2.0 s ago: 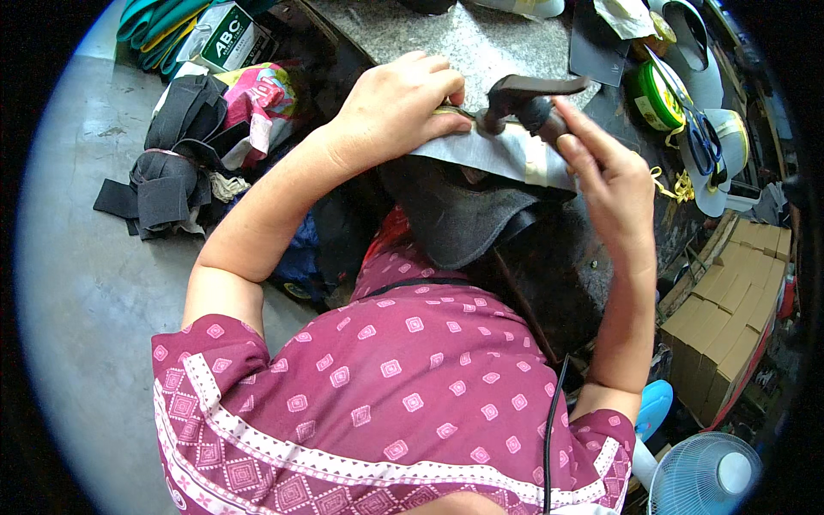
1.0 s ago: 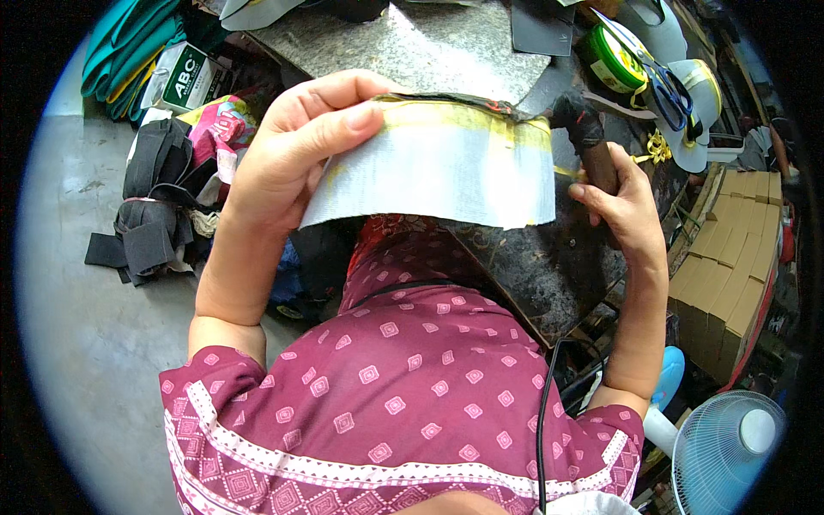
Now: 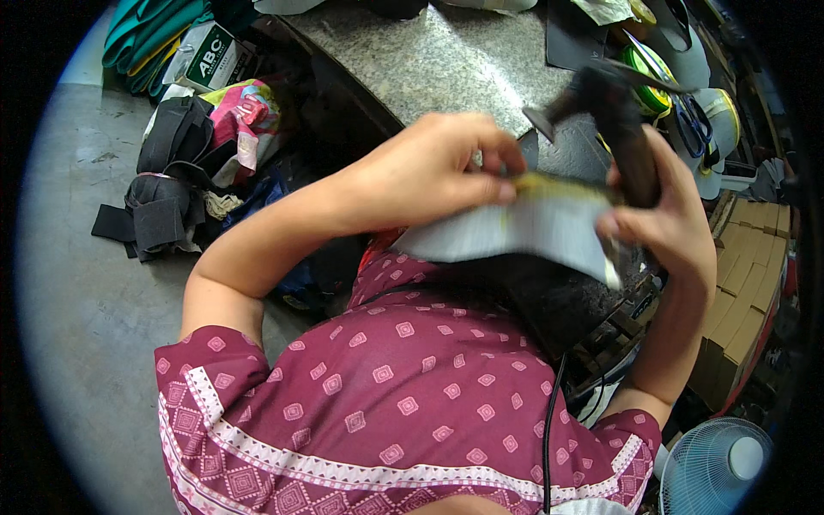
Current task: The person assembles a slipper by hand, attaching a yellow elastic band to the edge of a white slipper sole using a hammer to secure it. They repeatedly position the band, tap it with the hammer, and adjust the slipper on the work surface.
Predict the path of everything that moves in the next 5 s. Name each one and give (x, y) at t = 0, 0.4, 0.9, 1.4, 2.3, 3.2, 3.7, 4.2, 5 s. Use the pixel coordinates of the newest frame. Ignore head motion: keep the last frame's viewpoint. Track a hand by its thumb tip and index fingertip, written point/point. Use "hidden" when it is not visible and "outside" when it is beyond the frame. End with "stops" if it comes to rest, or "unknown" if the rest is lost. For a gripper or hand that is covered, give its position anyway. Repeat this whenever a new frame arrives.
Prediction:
cobbler's hammer with wrapped handle: (622, 129) (597, 47) (560, 110) (579, 83) (542, 107) (595, 82) (530, 114) (690, 124) (570, 96)
white and black slipper upper with yellow edge: (528, 221) (508, 150) (482, 158) (486, 156) (479, 160) (489, 152) (477, 165) (502, 125) (484, 104)
left hand: (507, 193)/(516, 168) (492, 103)/(494, 75) (486, 108)/(497, 91) (490, 112)/(490, 103) (473, 121)/(475, 112) (462, 127)/(463, 120) (471, 129)/(463, 108) (500, 106)/(509, 86) (494, 119)/(491, 99)
right hand: (597, 220)/(610, 150) (583, 76)/(601, 45) (581, 142)/(584, 104) (593, 113)/(597, 80) (563, 133)/(563, 95) (589, 116)/(596, 77) (552, 144)/(554, 104) (692, 164)/(698, 122) (586, 133)/(598, 99)

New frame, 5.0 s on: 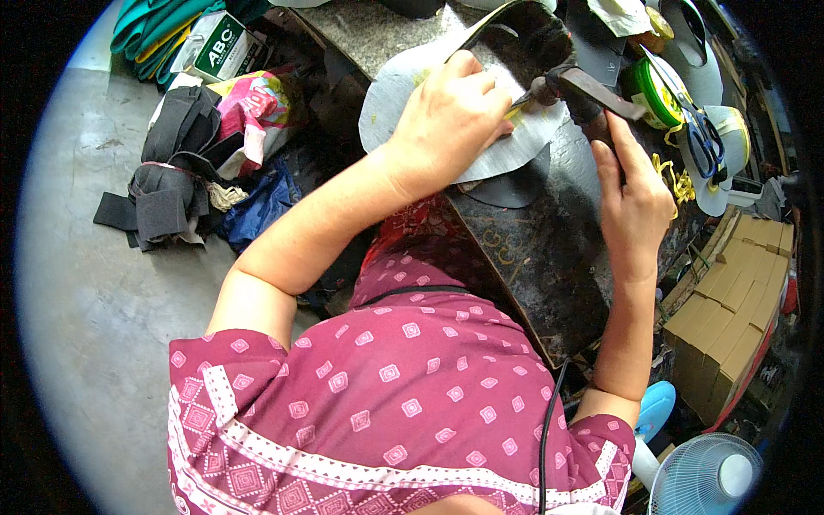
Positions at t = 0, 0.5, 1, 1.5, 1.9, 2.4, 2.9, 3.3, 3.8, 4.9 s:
cobbler's hammer with wrapped handle: (583, 107) (594, 99) (566, 119) (620, 104) (589, 117) (577, 118) (593, 115) (543, 135) (570, 111) (567, 115)
left hand: (505, 125)/(503, 105) (494, 134)/(502, 125) (498, 129)/(498, 118) (488, 141)/(491, 137) (491, 141)/(493, 130) (483, 146)/(483, 133) (483, 148)/(481, 134) (472, 139)/(477, 122) (497, 130)/(499, 111) (486, 132)/(484, 112)
right hand: (597, 145)/(611, 111) (596, 136)/(605, 101) (578, 153)/(586, 117) (610, 144)/(620, 107) (590, 161)/(600, 124) (596, 151)/(604, 113) (590, 161)/(600, 129) (563, 170)/(571, 131) (586, 140)/(591, 108) (590, 144)/(594, 111)

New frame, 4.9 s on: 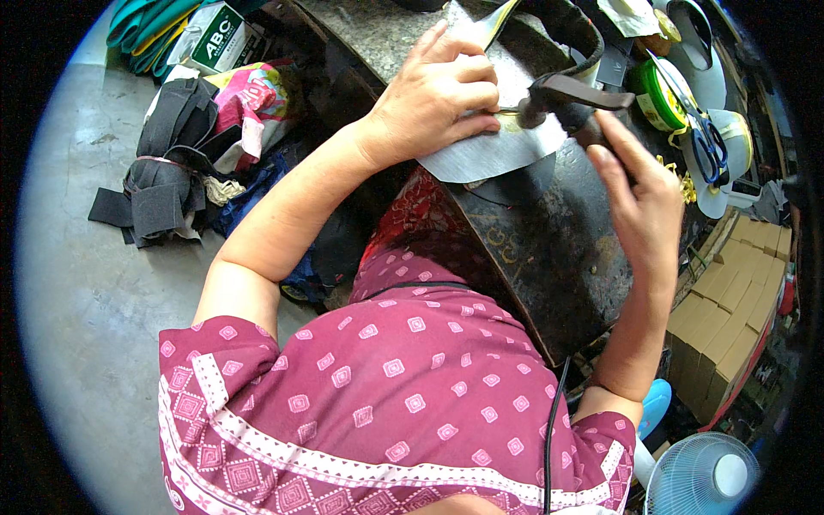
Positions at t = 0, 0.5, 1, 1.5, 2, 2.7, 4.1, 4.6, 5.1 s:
cobbler's hammer with wrapped handle: (574, 115) (617, 102) (566, 116) (597, 93) (626, 80) (614, 87) (571, 113) (585, 100) (566, 102)
left hand: (491, 129)/(489, 109) (494, 128)/(490, 110) (492, 105)/(498, 84) (491, 118)/(493, 103) (491, 121)/(495, 107) (486, 123)/(482, 104) (482, 104)/(486, 98) (506, 122)/(504, 104) (507, 119)/(499, 108)
right hand: (597, 145)/(602, 112) (609, 147)/(621, 110) (584, 147)/(592, 108) (611, 124)/(616, 92) (615, 128)/(625, 94) (604, 127)/(613, 92) (586, 148)/(595, 112) (598, 131)/(606, 103) (582, 135)/(591, 101)

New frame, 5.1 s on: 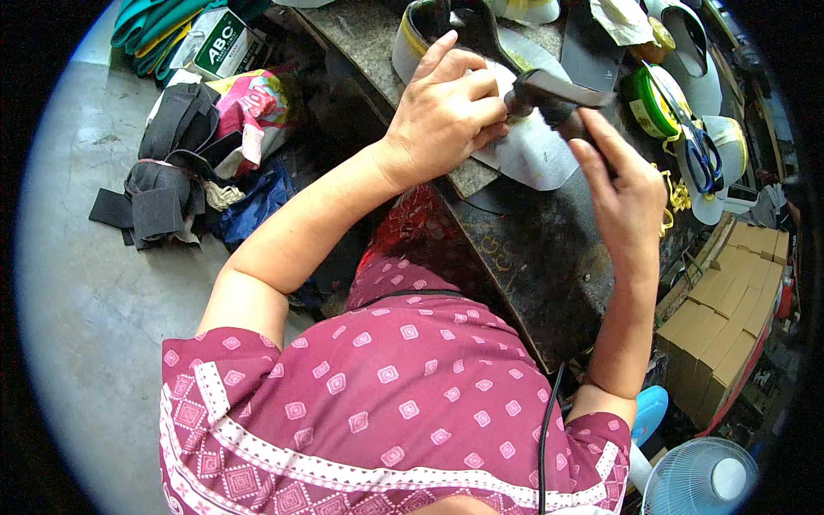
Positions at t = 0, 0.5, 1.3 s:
cobbler's hammer with wrapped handle: (559, 112) (552, 112) (538, 122)
right hand: (575, 144)/(584, 111) (569, 144)/(575, 110) (554, 154)/(562, 118)

